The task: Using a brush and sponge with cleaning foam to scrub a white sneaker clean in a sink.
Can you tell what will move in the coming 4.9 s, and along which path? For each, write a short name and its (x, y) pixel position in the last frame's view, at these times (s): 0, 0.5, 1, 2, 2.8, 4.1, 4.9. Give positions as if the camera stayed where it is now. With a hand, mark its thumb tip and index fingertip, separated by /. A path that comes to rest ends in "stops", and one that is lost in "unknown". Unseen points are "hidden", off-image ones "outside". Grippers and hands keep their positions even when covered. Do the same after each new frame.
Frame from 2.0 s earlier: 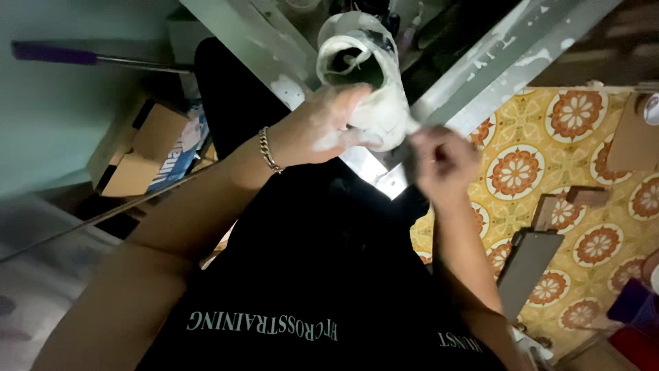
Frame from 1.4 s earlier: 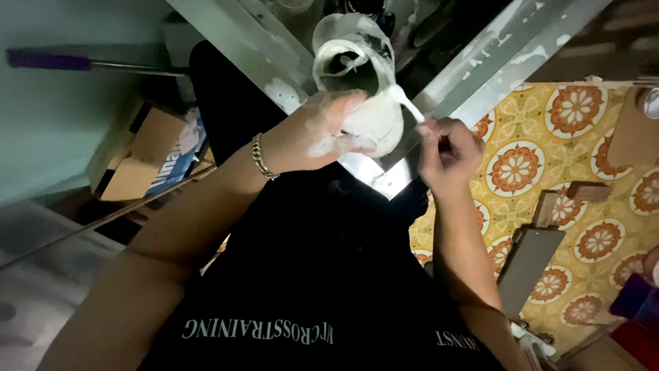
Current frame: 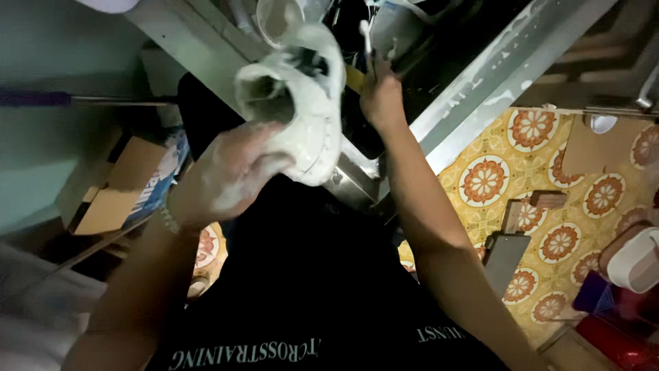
white sneaker: (301, 105) (243, 61) (238, 61) (326, 107) (361, 117) (341, 118) (337, 116)
white toothbrush: (367, 46) hidden hidden (374, 59) stops
yellow and green sponge: hidden hidden hidden (380, 107) (405, 126) (367, 149) (343, 164)
left hand: (290, 158)/(285, 144) (279, 160)/(286, 158) (262, 160)/(281, 148) (356, 159)/(351, 132) (392, 164)/(388, 129) (363, 177)/(359, 144) (346, 176)/(349, 146)
right hand: (367, 83)/(365, 69) (366, 50)/(370, 54) unknown

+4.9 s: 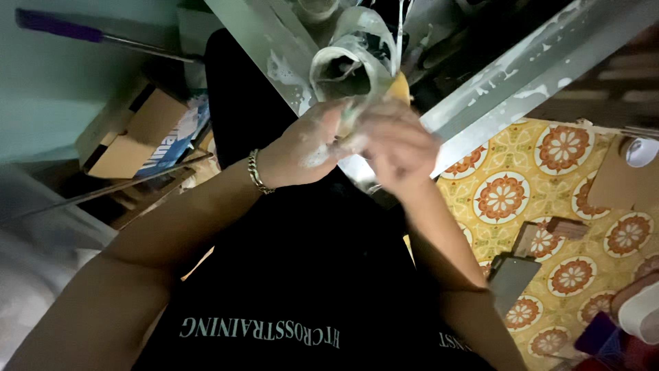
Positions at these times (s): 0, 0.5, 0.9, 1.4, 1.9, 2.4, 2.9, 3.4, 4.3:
white sneaker: (352, 74) (355, 90) (355, 92) (356, 95) (355, 94) (355, 88) (348, 86) (370, 89) (387, 100)
yellow and green sponge: (350, 124) (413, 85) (426, 103) (375, 121) (384, 116) (372, 131) (353, 124) (408, 120) (448, 117)
left hand: (353, 141)/(361, 110) (351, 149)/(353, 100) (347, 101)/(323, 131) (356, 158)/(347, 100) (349, 153)/(346, 102) (355, 145)/(348, 108) (348, 159)/(344, 135) (385, 146)/(383, 114) (419, 156)/(413, 136)
right hand: (376, 127)/(370, 130) (424, 87)/(413, 94) (454, 97)/(441, 94) (381, 129)/(379, 122) (382, 129)/(369, 124) (375, 137)/(363, 135) (360, 133)/(351, 128) (409, 141)/(401, 131) (445, 133)/(438, 125)

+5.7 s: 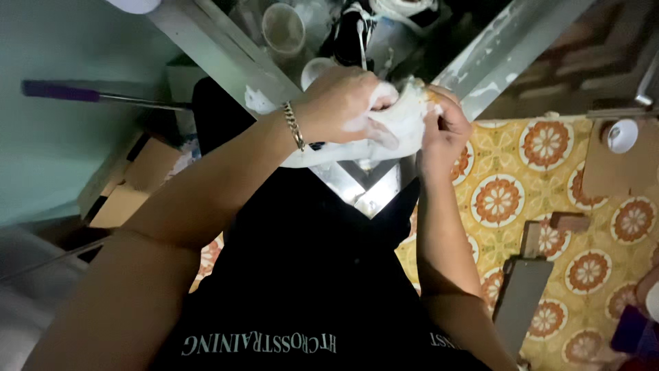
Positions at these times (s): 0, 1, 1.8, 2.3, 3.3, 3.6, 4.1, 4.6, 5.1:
white sneaker: (371, 139) (370, 139) (368, 143) (366, 119) (352, 114) (351, 110) (345, 108) (343, 96) (324, 124)
yellow and green sponge: (424, 99) (429, 103) (431, 103) (411, 111) (392, 102) (384, 104) (369, 108) (332, 120) (389, 97)
left hand: (398, 155)/(365, 114) (400, 151)/(391, 113) (402, 144)/(392, 115) (403, 45)/(404, 85) (400, 81)/(375, 73) (396, 79)/(376, 78) (388, 72)/(374, 72) (377, 62)/(372, 69) (355, 69)/(341, 56)
right hand: (428, 104)/(424, 99) (433, 108)/(427, 102) (435, 113)/(427, 105) (409, 116)/(400, 109) (401, 115)/(394, 109) (393, 117)/(387, 112) (368, 119)/(358, 112) (338, 142)/(331, 130) (383, 97)/(388, 89)

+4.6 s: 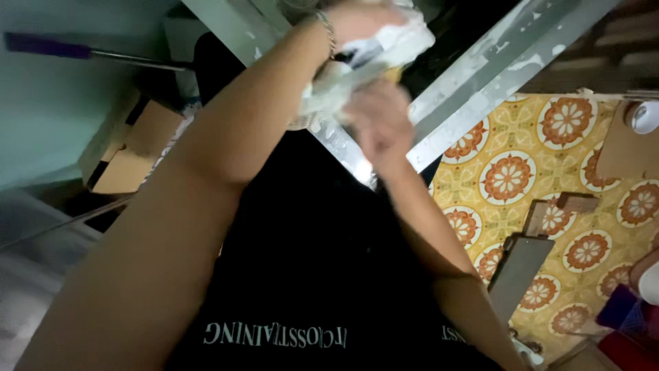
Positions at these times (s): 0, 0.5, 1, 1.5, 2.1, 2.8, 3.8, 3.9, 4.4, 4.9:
white sneaker: (362, 64) (343, 96) (339, 83) (314, 90) (300, 100) (319, 99) (316, 103) (321, 102) (315, 101) (313, 107)
yellow and green sponge: (355, 95) (420, 69) (427, 50) (394, 75) (377, 76) (390, 64) (378, 65) (389, 52) (395, 67) (392, 87)
left hand: (405, 24)/(397, 33) (382, 33)/(364, 15) (325, 160)/(277, 62) (295, 131)/(290, 104) (296, 154)/(291, 137) (298, 146)/(306, 136) (296, 143)/(300, 148) (301, 151)/(301, 147) (288, 143)/(291, 142) (291, 157)/(298, 152)
right hand: (361, 120)/(353, 106) (414, 69)/(420, 60) (413, 55)/(424, 44) (392, 83)/(392, 70) (373, 88)/(365, 83) (381, 70)/(376, 74) (373, 66)/(362, 70) (379, 55)/(370, 60) (388, 78)/(374, 76) (391, 97)/(376, 98)

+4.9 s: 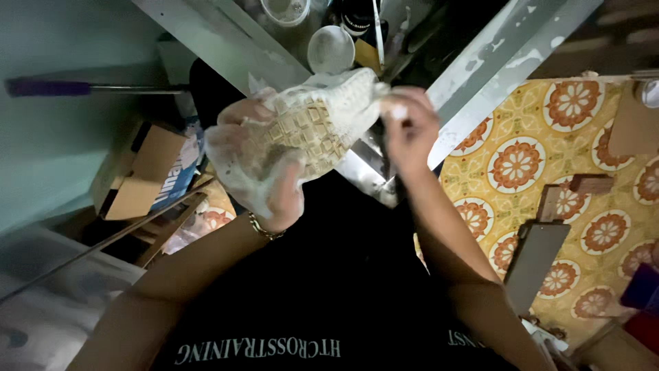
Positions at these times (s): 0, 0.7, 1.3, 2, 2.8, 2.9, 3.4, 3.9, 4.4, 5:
white sneaker: (311, 124) (311, 114) (315, 110) (339, 96) (383, 72) (380, 95) (376, 88) (371, 81) (382, 72) (384, 80)
yellow and green sponge: (387, 103) (336, 148) (329, 150) (393, 88) (389, 98) (432, 52) (436, 46) (417, 76) (388, 113) (390, 126)
left hand: (294, 175)/(300, 169) (312, 165)/(307, 165) (300, 150)/(301, 131) (344, 59)/(322, 16) (392, 26)/(390, 24) (392, 25)/(387, 9) (391, 27)/(384, 17) (387, 68)/(389, 7) (404, 57)/(403, 21) (414, 71)/(403, 29)
right hand: (387, 115)/(372, 114) (356, 148)/(345, 145) (331, 156)/(334, 152) (391, 93)/(396, 68) (400, 102)/(397, 96) (426, 77)/(421, 74) (431, 79)/(418, 77) (422, 95)/(406, 87) (400, 115)/(392, 111) (401, 131)/(387, 122)

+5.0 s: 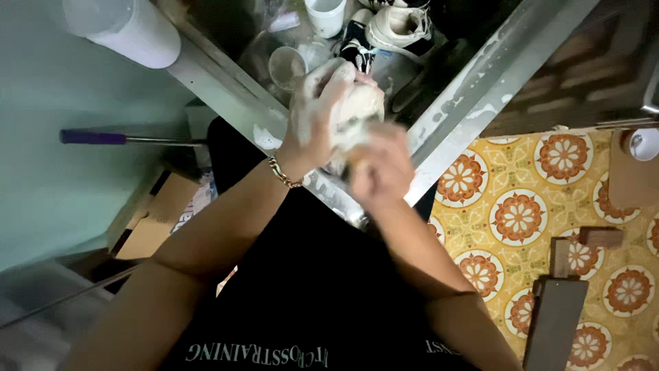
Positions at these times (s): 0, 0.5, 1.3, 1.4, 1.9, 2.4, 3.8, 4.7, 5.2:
white sneaker: (353, 115) (352, 116) (345, 122) (347, 116) (351, 115) (347, 122) (333, 142) (335, 136) (356, 93)
yellow and green sponge: (355, 146) (355, 143) (367, 125) (348, 151) (352, 154) (371, 125) (369, 138) (397, 121) hidden
left hand: (376, 109)/(364, 79) (371, 86)/(372, 77) (361, 83)/(366, 80) (356, 85)/(363, 80) (359, 86)/(366, 77) (352, 82)/(359, 75) (341, 107)/(348, 94) (341, 113)/(346, 92) outside
right hand: (363, 149)/(353, 144) (376, 136)/(361, 138) (369, 136)/(362, 130) (357, 153)/(348, 148) (368, 147)/(353, 148) (370, 135)/(355, 131) (367, 139)/(363, 129) (388, 136)/(390, 125) (351, 114)/(353, 89)

